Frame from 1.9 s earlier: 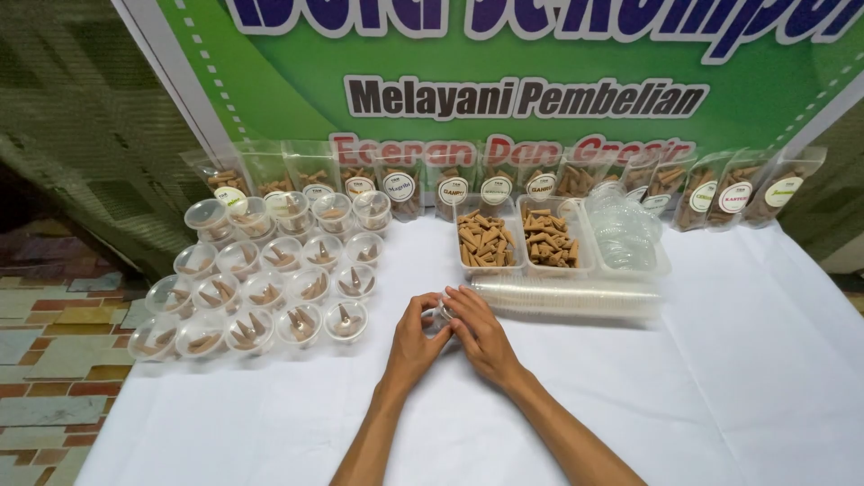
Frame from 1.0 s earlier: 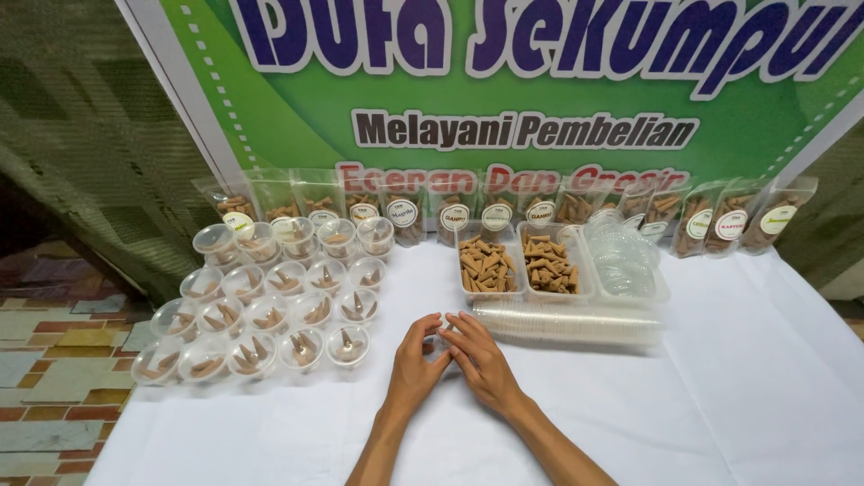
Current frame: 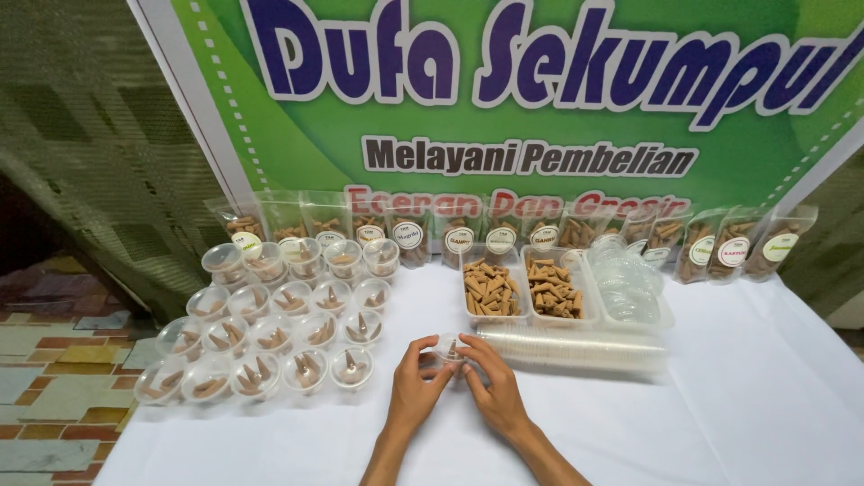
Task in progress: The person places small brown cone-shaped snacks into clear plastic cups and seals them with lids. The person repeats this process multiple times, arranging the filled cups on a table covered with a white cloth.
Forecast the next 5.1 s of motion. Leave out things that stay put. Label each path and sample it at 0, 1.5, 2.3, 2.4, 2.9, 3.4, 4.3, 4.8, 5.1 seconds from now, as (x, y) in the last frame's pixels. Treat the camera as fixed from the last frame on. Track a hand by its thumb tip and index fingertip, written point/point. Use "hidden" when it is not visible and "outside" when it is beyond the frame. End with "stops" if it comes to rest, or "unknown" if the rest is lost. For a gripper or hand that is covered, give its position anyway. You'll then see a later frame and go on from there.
lidded clear plastic cup of cones: (450, 351) (457, 353) (457, 351) (457, 350) (458, 351) (456, 356) (442, 350) (230, 304) (187, 298)
left hand: (453, 365)/(438, 342) (445, 357)/(439, 342) (447, 360)/(438, 342) (445, 359)/(438, 342) (446, 359)/(438, 340) (441, 364)/(440, 340) (423, 339)/(430, 326) (206, 299)/(214, 286) (179, 309)/(173, 296)
right hand: (465, 367)/(455, 351) (476, 357)/(466, 339) (476, 359)/(468, 342) (475, 359)/(467, 342) (474, 359)/(467, 341) (475, 361)/(464, 346) (448, 372)/(456, 332) (238, 321)/(242, 290) (198, 311)/(192, 284)

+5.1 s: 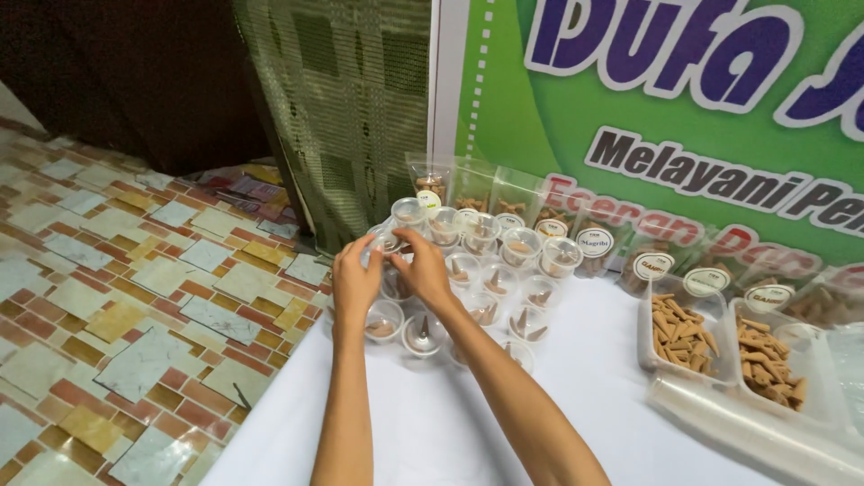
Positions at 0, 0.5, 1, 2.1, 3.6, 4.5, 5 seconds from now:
clear plastic cup: hidden hidden hidden (690, 403) (689, 403) (686, 403) (657, 391)
left hand: (377, 250)/(374, 236) (384, 256)/(376, 237) (387, 259)/(374, 236) (681, 416)/(701, 391) (686, 416)/(698, 391) (684, 416)/(696, 391) (646, 398)/(646, 363)
right hand: (391, 256)/(392, 230) (390, 250)/(394, 228) (408, 261)/(409, 232) (691, 449)/(711, 405) (680, 444)/(713, 407) stops

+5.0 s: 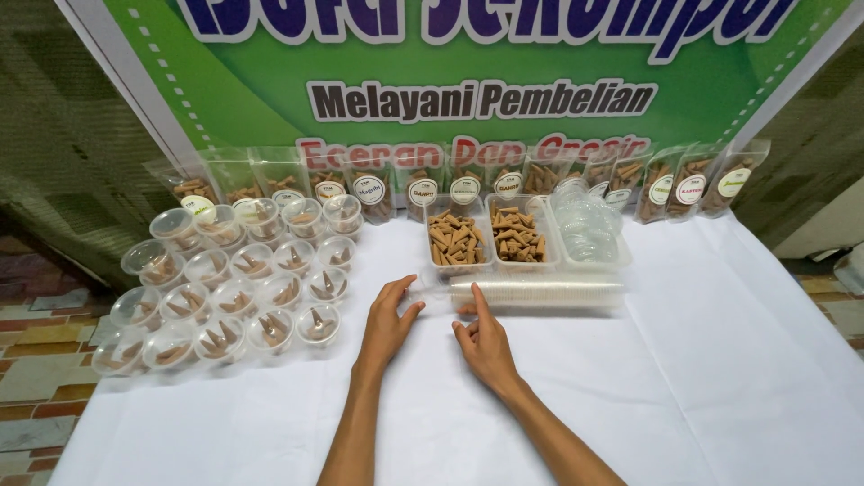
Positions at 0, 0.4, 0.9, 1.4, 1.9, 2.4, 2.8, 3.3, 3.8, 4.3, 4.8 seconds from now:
small brown cone: hidden hidden hidden hidden (444, 254) (426, 257) (419, 285) (420, 287) (419, 287) (411, 286) (411, 286)
right hand: (458, 325)/(476, 286) (453, 325)/(465, 287) (433, 249)/(435, 243) (427, 251)/(429, 249) (433, 254)/(431, 250) (428, 250)/(426, 247) (425, 287)/(424, 283) (427, 288)/(426, 285) (425, 289)/(422, 286) (453, 248)/(443, 241) (419, 252)/(429, 239)

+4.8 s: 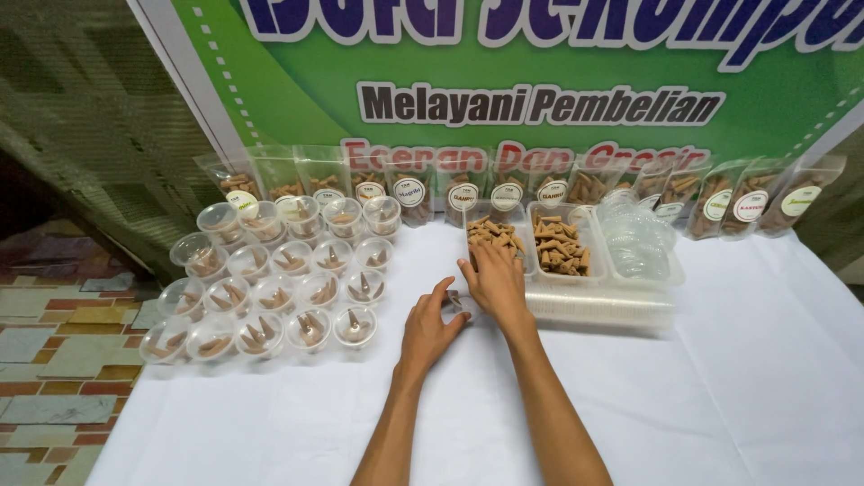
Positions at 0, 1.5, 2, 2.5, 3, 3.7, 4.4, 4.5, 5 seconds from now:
right hand: (460, 260)/(470, 247) (471, 282)/(465, 279) (466, 292)/(462, 292) (465, 292)/(461, 291) (493, 257)/(482, 250) (471, 256)/(472, 247) (475, 262)/(469, 253) (474, 264)/(467, 255) (478, 274)/(468, 262)

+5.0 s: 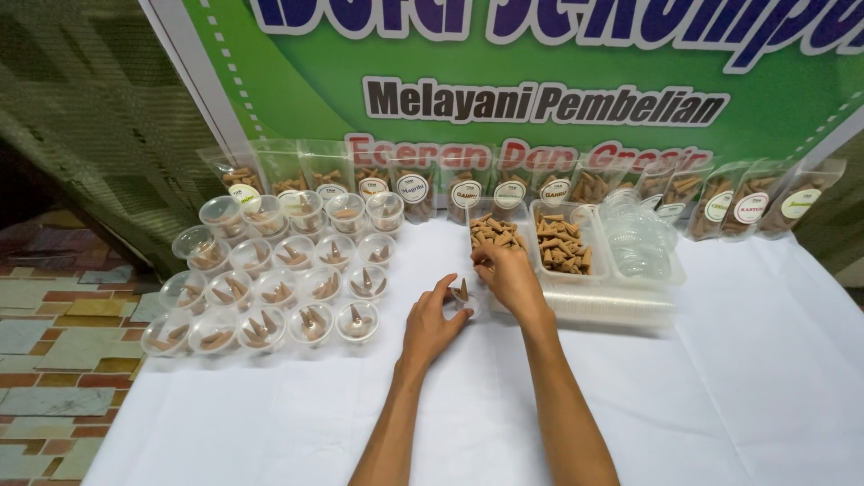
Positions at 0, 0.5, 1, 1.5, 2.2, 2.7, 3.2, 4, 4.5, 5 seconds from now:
small brown cone: (479, 261) (472, 270) (471, 294) stops
small brown cone: hidden hidden hidden hidden hidden hidden (490, 262) (469, 295) stops
right hand: (480, 272)/(470, 259) (476, 269)/(472, 263) (478, 291)/(472, 288) (477, 292)/(471, 288) (512, 258)/(503, 252) (480, 259)/(482, 262) (489, 264)/(483, 260) (476, 296)/(470, 292) stops

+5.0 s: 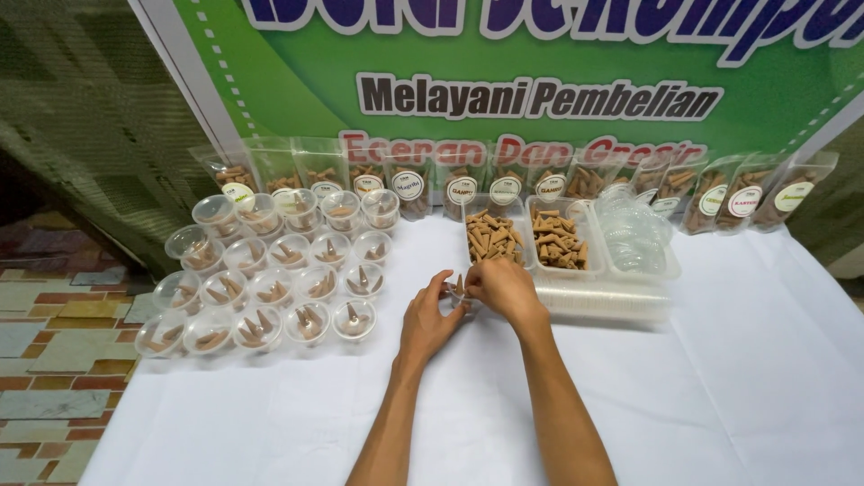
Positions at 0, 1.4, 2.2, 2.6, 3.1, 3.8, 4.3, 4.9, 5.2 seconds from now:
clear round plastic lid: hidden hidden hidden hidden (644, 245) (642, 246) (641, 235) (459, 325) (457, 324)
left hand: (464, 311)/(451, 275) (469, 311)/(454, 276) (471, 310)/(454, 275) (470, 311)/(453, 276) (469, 311)/(453, 276) (468, 311)/(453, 275) (462, 318)/(451, 275) (435, 316)/(430, 299) (448, 320)/(442, 302)
right hand: (469, 294)/(468, 289) (642, 263)/(638, 256) (648, 255)/(638, 249) (645, 261)/(642, 247) (653, 254)/(648, 244) (652, 252)/(648, 242) (640, 263)/(633, 253) (479, 336)/(475, 333) (468, 339)/(471, 335)

